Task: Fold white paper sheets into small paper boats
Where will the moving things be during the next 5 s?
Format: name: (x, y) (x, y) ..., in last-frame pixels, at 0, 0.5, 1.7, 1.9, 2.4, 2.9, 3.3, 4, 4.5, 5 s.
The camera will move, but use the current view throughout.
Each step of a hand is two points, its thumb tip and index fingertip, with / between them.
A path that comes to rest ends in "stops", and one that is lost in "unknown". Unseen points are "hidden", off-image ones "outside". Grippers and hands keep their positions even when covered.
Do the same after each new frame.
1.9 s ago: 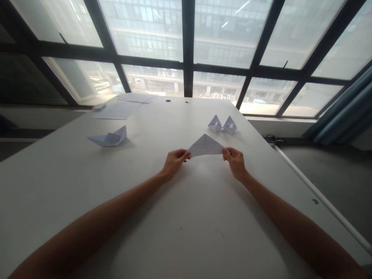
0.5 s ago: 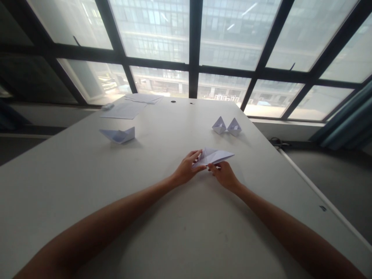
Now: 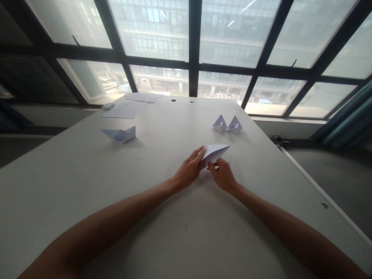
white folded paper boat: (213, 153) (211, 157) (208, 160) (208, 167) (206, 171) (207, 169) (207, 172) (206, 161) (208, 162) (209, 166)
left hand: (203, 160)/(207, 146) (203, 156)/(204, 145) (200, 158)/(197, 144) (204, 167)/(209, 156) (206, 182)/(209, 160) (199, 162)/(204, 158) (202, 168)/(206, 165) (197, 152)/(196, 147) (205, 158)/(209, 160) (208, 166)/(213, 172)
right hand: (209, 162)/(208, 163) (216, 159)/(213, 159) (216, 159)/(216, 148) (214, 163)/(211, 152) (209, 169)/(204, 158) (215, 162)/(212, 159) (214, 164)/(207, 157) (212, 161)/(215, 162) (212, 161)/(212, 159) (211, 161)/(212, 163)

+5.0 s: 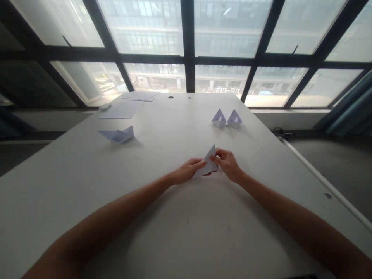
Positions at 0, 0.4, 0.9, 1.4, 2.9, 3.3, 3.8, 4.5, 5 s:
white folded paper boat: (208, 162) (206, 157) (208, 162) (206, 157) (203, 142) (197, 150) (206, 162) (204, 157) (200, 151)
left hand: (207, 162)/(213, 168) (207, 159)/(213, 160) (211, 168)/(213, 149) (201, 157)/(204, 145) (184, 139)/(190, 140) (200, 154)/(199, 150) (203, 161)/(204, 163) (202, 159)/(203, 158) (197, 151)/(198, 150)
right hand: (210, 156)/(212, 159) (209, 156)/(214, 157) (207, 162)/(209, 159) (214, 155)/(210, 150) (220, 150)/(220, 153) (209, 160)/(211, 160) (213, 159)/(218, 160) (215, 152)/(218, 154) (204, 150)/(207, 154)

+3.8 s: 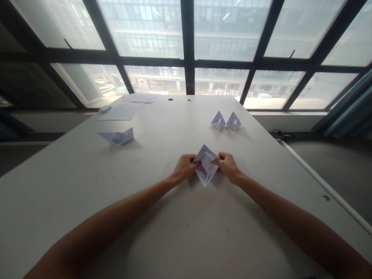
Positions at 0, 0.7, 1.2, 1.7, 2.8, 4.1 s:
white folded paper boat: (206, 164) (204, 159) (199, 153) (201, 120) stops
white creased paper sheet: (118, 137) (118, 137) (118, 137) (118, 137) (128, 136) (192, 157)
left hand: (203, 163)/(203, 165) (202, 161)/(202, 160) (197, 152)/(198, 151) (161, 136)/(161, 128) (139, 141)/(139, 141) (176, 145)/(177, 147)
right hand: (213, 161)/(218, 162) (215, 154)/(217, 156) (204, 152)/(206, 156) (202, 120)/(205, 117) (193, 138)/(195, 144) (205, 152)/(208, 159)

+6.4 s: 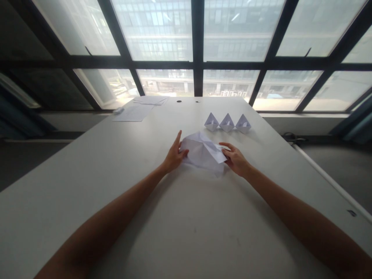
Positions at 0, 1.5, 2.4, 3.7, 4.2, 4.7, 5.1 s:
white creased paper sheet: (203, 152) (208, 185) (205, 180) (205, 155) (210, 164) (208, 170) (209, 171)
left hand: (191, 149)/(181, 131) (205, 175)/(208, 156) (205, 167)/(203, 151) (189, 144)/(188, 150) (199, 158)/(202, 150) (212, 174)/(215, 161) (212, 173)/(209, 158)
right hand: (220, 150)/(219, 145) (223, 151)/(222, 151) (208, 204)/(199, 184) (225, 153)/(229, 143) (223, 161)/(222, 149) (211, 167)/(206, 156) (211, 168)/(211, 156)

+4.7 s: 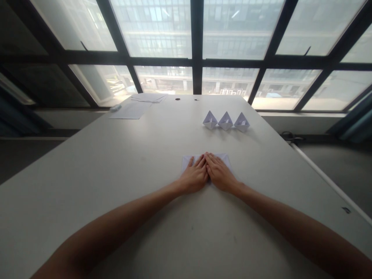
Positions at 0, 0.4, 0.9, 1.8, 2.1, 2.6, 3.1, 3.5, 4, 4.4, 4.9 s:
white creased paper sheet: (206, 168) (207, 169) (207, 170) (208, 173) (207, 172) (207, 173) (207, 173) (209, 170) (212, 167) (197, 173) (204, 174)
left hand: (210, 172)/(213, 159) (209, 171)/(208, 156) (202, 168)/(199, 153) (210, 177)/(211, 158) (211, 178)/(214, 160) (210, 175)/(211, 157) (205, 169)/(198, 153) (205, 172)/(203, 156) (207, 175)/(204, 157) (177, 147)/(177, 137) (208, 174)/(206, 157)
right hand: (209, 165)/(205, 154) (209, 166)/(209, 155) (214, 165)/(216, 153) (215, 167)/(207, 155) (211, 170)/(205, 156) (209, 168)/(209, 155) (214, 166)/(216, 154) (220, 163)/(224, 151) (231, 145)/(223, 148) (203, 179)/(199, 164) (208, 172)/(202, 159)

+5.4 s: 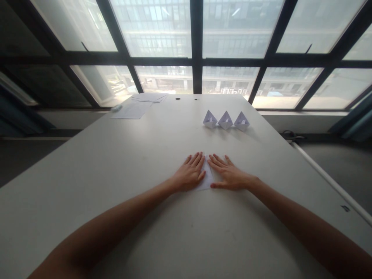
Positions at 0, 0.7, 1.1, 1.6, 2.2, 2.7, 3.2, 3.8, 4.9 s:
white creased paper sheet: (204, 173) (200, 170) (200, 169) (199, 170) (212, 168) (209, 169) (210, 168) (206, 168) (204, 169)
left hand: (206, 172)/(206, 158) (197, 160)/(196, 150) (198, 161)/(198, 154) (195, 151)/(194, 145) (208, 167)/(212, 153) (203, 167)/(204, 158) (208, 169)/(206, 154) (208, 171)/(208, 155) (204, 165)/(201, 152)
right hand: (211, 186)/(207, 158) (208, 176)/(206, 159) (209, 174)/(203, 166) (207, 174)/(203, 172) (216, 158)/(214, 160) (222, 161)/(219, 155) (218, 158)/(217, 149) (209, 169)/(204, 159) (207, 171)/(202, 162)

